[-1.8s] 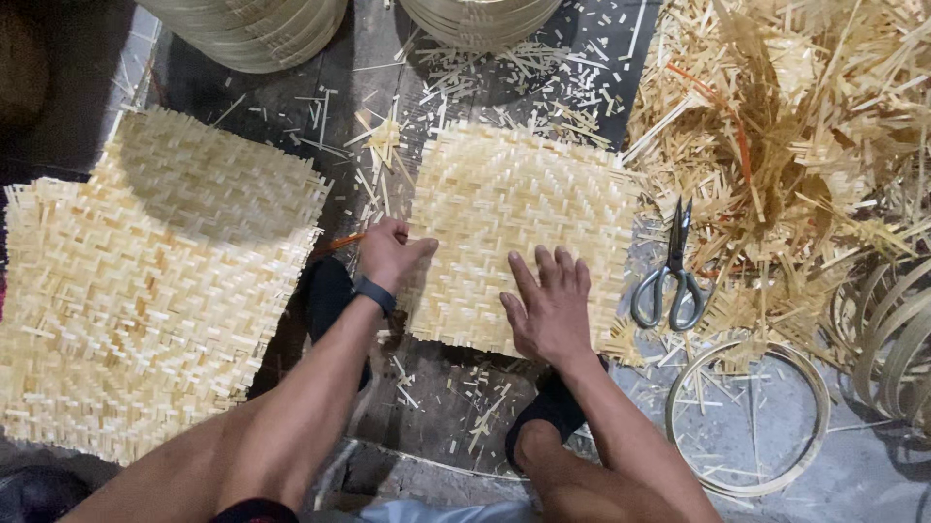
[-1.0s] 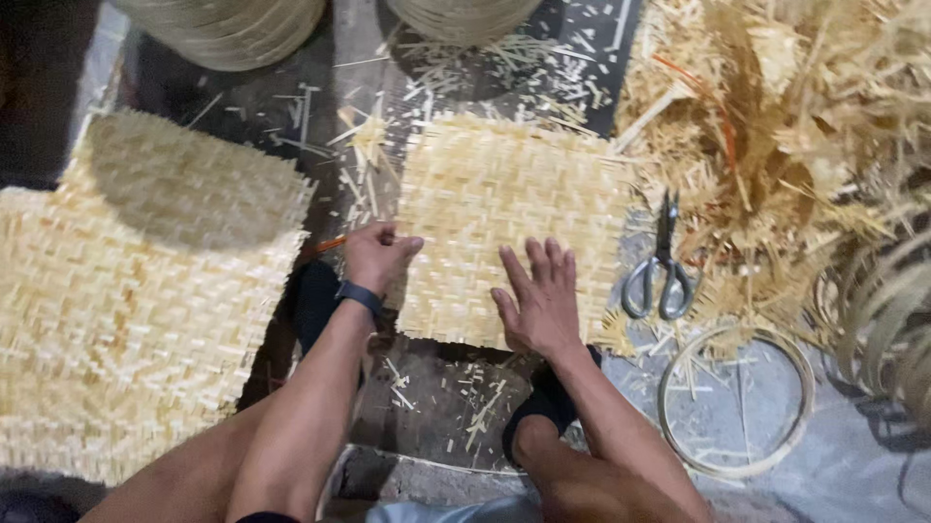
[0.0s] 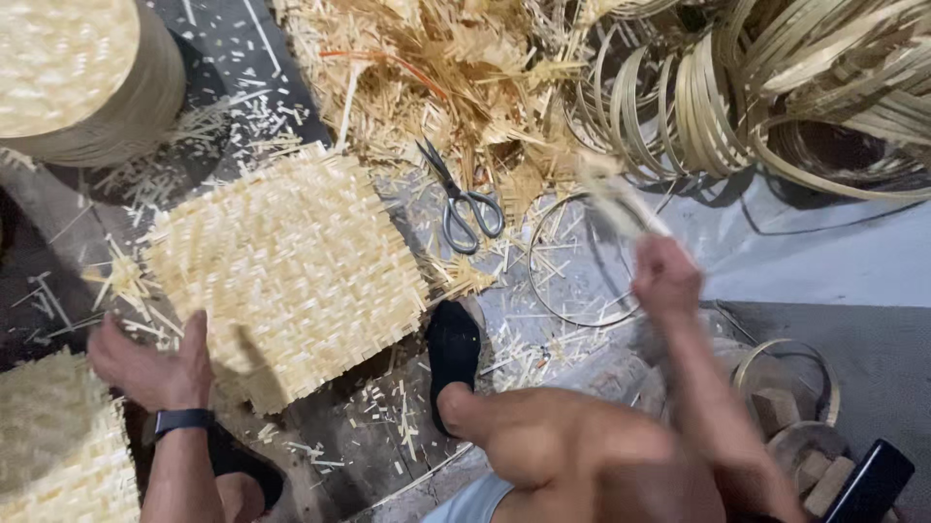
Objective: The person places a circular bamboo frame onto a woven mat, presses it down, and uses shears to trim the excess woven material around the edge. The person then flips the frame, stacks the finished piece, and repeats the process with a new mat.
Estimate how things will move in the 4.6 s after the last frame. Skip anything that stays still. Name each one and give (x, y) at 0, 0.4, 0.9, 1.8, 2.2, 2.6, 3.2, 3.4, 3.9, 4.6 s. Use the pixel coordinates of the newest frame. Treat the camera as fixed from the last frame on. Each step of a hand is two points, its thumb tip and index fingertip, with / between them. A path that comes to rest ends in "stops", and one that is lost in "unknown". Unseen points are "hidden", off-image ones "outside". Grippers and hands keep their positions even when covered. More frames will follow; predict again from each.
small square woven bamboo mat: (284, 273) (284, 273) (284, 273) (284, 273) (284, 273) (284, 273) (284, 273) (284, 273) (288, 254) (304, 277)
thin bamboo hoop: (628, 211) (334, 226) (210, 342) (252, 287) (268, 290) (268, 286) (259, 291) (239, 282) (242, 265) (260, 267)
left hand: (198, 320)/(119, 319) (129, 199)/(211, 201) (83, 296)/(126, 321) (200, 329)/(182, 325) (219, 333)/(205, 332) (223, 330)/(209, 325) (209, 332)/(195, 327) (212, 248)/(189, 235) (232, 194)/(236, 193) (248, 193)/(241, 218)
right hand: (640, 242)/(641, 247) (536, 27)/(496, 53) (355, 179)/(328, 149) (364, 232)/(372, 220) (365, 232)/(374, 220) (366, 230)/(374, 219) (356, 250)/(367, 233) (304, 373)/(281, 309) (286, 303)/(268, 269) (321, 182)/(339, 207)

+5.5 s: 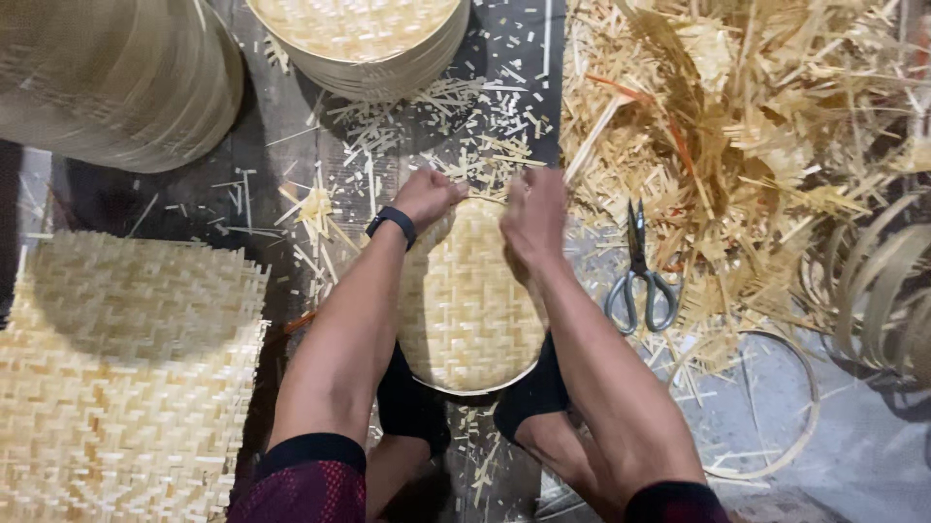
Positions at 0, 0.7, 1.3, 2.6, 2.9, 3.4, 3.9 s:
small square woven bamboo mat: (468, 295) (469, 311) (474, 285) (472, 239) (484, 294) (479, 301) (478, 319)
thin bamboo hoop: (468, 295) (479, 305) (468, 296) (477, 259) (487, 298) (482, 308) (484, 321)
round wooden mold: hidden hidden hidden hidden (488, 294) (482, 306) (486, 318)
left hand: (463, 187)/(444, 188) (378, 243)/(389, 271) (379, 242)/(366, 260) (328, 239)/(357, 232) (378, 261)/(404, 267) (467, 315)/(418, 273) (472, 311)/(442, 269)
right hand: (511, 184)/(512, 186) (382, 232)/(425, 231) (423, 392)/(414, 352) (659, 258)/(621, 244) (606, 273)/(581, 267) (495, 287)/(494, 234) (580, 281)/(592, 263)

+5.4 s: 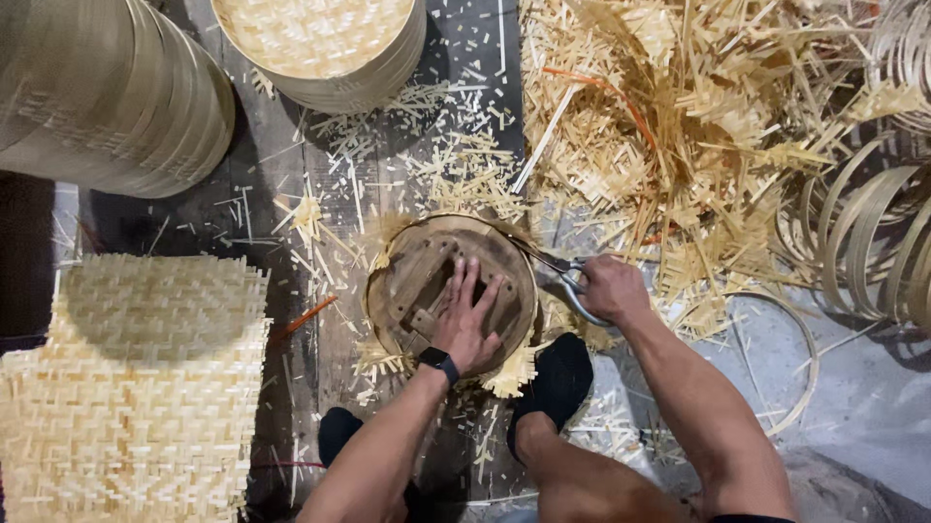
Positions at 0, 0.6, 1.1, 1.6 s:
metal shears: (561, 272) (546, 266) (539, 259) (528, 254)
left hand: (494, 335)/(498, 272) (468, 353)/(504, 301) (507, 325)/(463, 276) (493, 354)/(472, 289)
right hand: (559, 283)/(584, 274) (548, 275)/(568, 257) (543, 272)/(566, 252) (539, 264)/(559, 250)

